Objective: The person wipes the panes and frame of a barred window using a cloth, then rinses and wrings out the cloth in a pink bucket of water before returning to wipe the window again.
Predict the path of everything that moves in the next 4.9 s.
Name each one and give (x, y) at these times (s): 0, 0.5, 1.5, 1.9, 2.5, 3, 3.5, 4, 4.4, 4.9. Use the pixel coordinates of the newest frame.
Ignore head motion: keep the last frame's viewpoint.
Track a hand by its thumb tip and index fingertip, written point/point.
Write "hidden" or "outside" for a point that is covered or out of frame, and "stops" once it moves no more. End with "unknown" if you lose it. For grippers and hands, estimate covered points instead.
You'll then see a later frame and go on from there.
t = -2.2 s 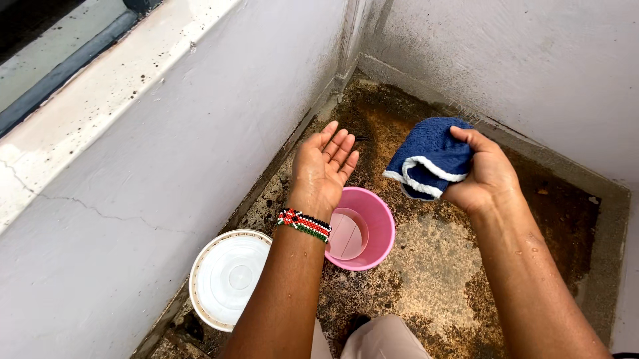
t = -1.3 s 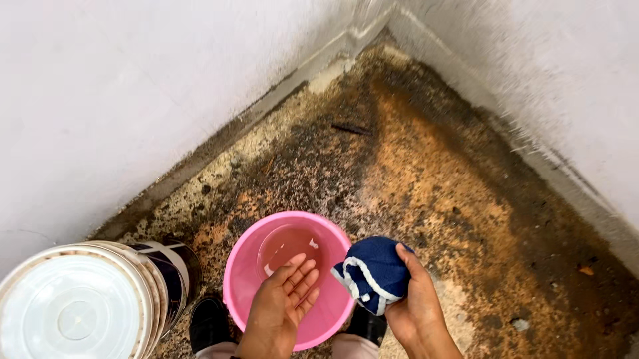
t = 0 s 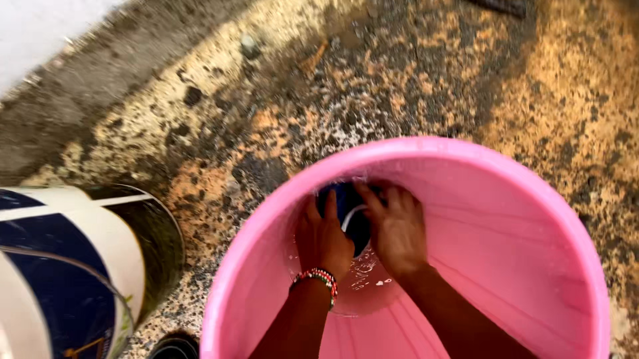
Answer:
blue cloth with white trim: (345, 214) (347, 237) (347, 269) (348, 240) (354, 228) (353, 227) (334, 228) (334, 232) (340, 253) (345, 247)
left hand: (342, 234)/(328, 191) (334, 265)/(329, 234) (351, 236)/(362, 250) (321, 215)/(326, 218) (338, 246)/(332, 207) (336, 241)/(331, 211) (346, 242)/(321, 230) (332, 206)/(338, 212) (329, 229)/(342, 236) (349, 257)/(329, 215)
right hand: (366, 222)/(358, 192) (355, 281)/(346, 248) (318, 289)/(332, 295) (373, 226)/(375, 214) (363, 228)/(356, 200) (362, 246)/(366, 216) (341, 260)/(350, 223) (317, 241)/(324, 249) (352, 231)/(354, 262) (350, 255)/(360, 220)

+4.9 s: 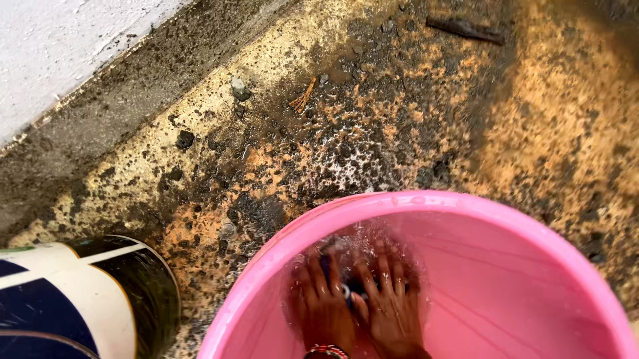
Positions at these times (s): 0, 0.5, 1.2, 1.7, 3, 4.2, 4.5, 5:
blue cloth with white trim: (347, 284) (348, 284) (359, 292) (354, 295) outside outside outside outside
left hand: (352, 294)/(328, 250) (337, 290)/(315, 261) (359, 258)/(374, 272) (326, 258)/(335, 257) (345, 309)/(367, 341) outside outside outside
right hand: (353, 293)/(360, 254) (382, 283)/(371, 266) (330, 311)/(336, 310) (376, 273)/(377, 259) outside/(387, 331) (470, 340)/(429, 216) (435, 300)/(353, 288) (344, 317)/outside

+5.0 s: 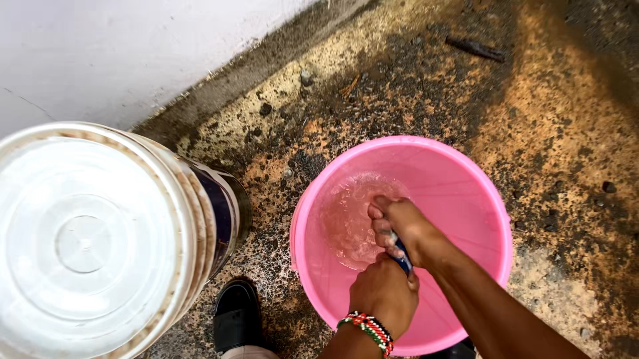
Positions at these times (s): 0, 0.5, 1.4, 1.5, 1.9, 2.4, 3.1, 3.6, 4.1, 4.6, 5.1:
blue cloth with white trim: (400, 255) (437, 260) hidden hidden hidden hidden hidden hidden hidden hidden hidden
left hand: (410, 275)/(392, 278) (438, 292)/(415, 274) unknown
right hand: (373, 193)/(380, 215) (435, 189)/(427, 215) unknown

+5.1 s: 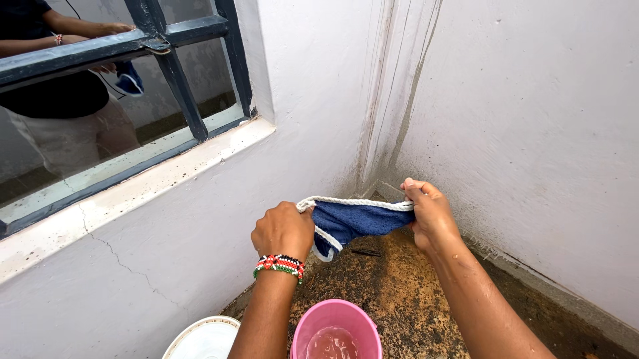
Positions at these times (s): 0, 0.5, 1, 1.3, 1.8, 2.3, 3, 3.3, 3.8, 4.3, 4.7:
blue cloth with white trim: (354, 220) (367, 243) (337, 245) (336, 252) (337, 241) (350, 237) (309, 248) (329, 219) (349, 225) (339, 215) (381, 222)
left hand: (311, 208)/(297, 219) (313, 204)/(337, 211) (333, 202)/(352, 193) (339, 213)/(347, 201) (357, 214)/(359, 205) (361, 217)/(358, 225) (310, 210)/(329, 223) (311, 190)/(330, 169) (352, 209)/(382, 204) (350, 209)/(309, 172) (386, 238)/(358, 193)
right hand: (408, 180)/(401, 189) (380, 150)/(366, 156) (348, 196)/(348, 187) (360, 228)/(359, 211) (344, 257)/(342, 244) (336, 269)/(327, 244) (318, 273)/(326, 256) (344, 144)/(312, 153) (360, 144)/(349, 177) (363, 206)/(344, 204) (389, 181)/(375, 189)

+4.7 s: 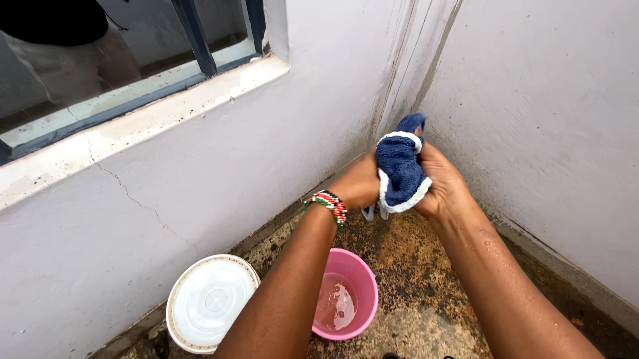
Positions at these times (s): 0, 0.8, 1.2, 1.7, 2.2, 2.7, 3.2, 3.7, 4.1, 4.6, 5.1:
blue cloth with white trim: (401, 170) (338, 245) (341, 261) (347, 274) (343, 265) (348, 259) (350, 258) (339, 263) (372, 233) (323, 212) (327, 216)
left hand: (407, 186)/(379, 138) (341, 242)/(356, 237) (357, 288)/(359, 276) (345, 296)/(345, 285) (342, 287)/(340, 270) (355, 281)/(356, 274) (341, 270)/(339, 265) (362, 271)/(362, 257) (360, 236)/(370, 235) (334, 146)/(340, 142) (297, 150)/(291, 143)
right hand: (416, 125)/(399, 134) (332, 260)/(341, 235) (340, 260)/(349, 251) (352, 265)/(354, 265) (342, 268)/(338, 270) (344, 255)/(353, 258) (354, 249)/(353, 248) (341, 251)/(337, 254) (386, 227)/(375, 221) (349, 213)/(340, 210) (339, 182)/(322, 189)

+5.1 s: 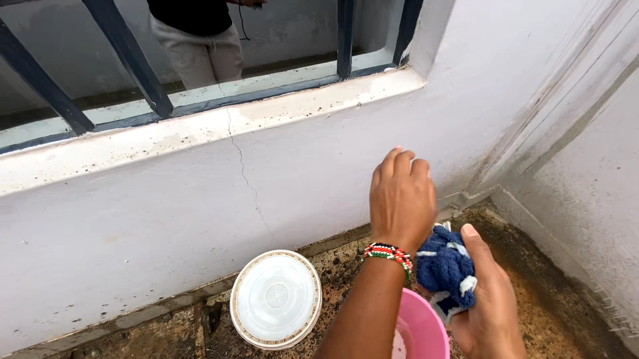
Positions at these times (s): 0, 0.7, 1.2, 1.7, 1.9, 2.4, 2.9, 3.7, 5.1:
blue cloth with white trim: (445, 267) (370, 152) (212, 79) (256, 60) (256, 55) (278, 48) (273, 27) (243, 21) outside
left hand: (431, 179)/(423, 169) (309, 109)/(330, 127) (141, 19)/(171, 19) outside/(163, 20) outside/(181, 15) (219, 38)/(226, 44) (187, 13)/(183, 19) outside/(164, 12) outside
right hand: (474, 232)/(445, 232) (362, 130)/(372, 125) outside (322, 4)/outside (312, 42)/(310, 12) (333, 7)/outside outside outside outside

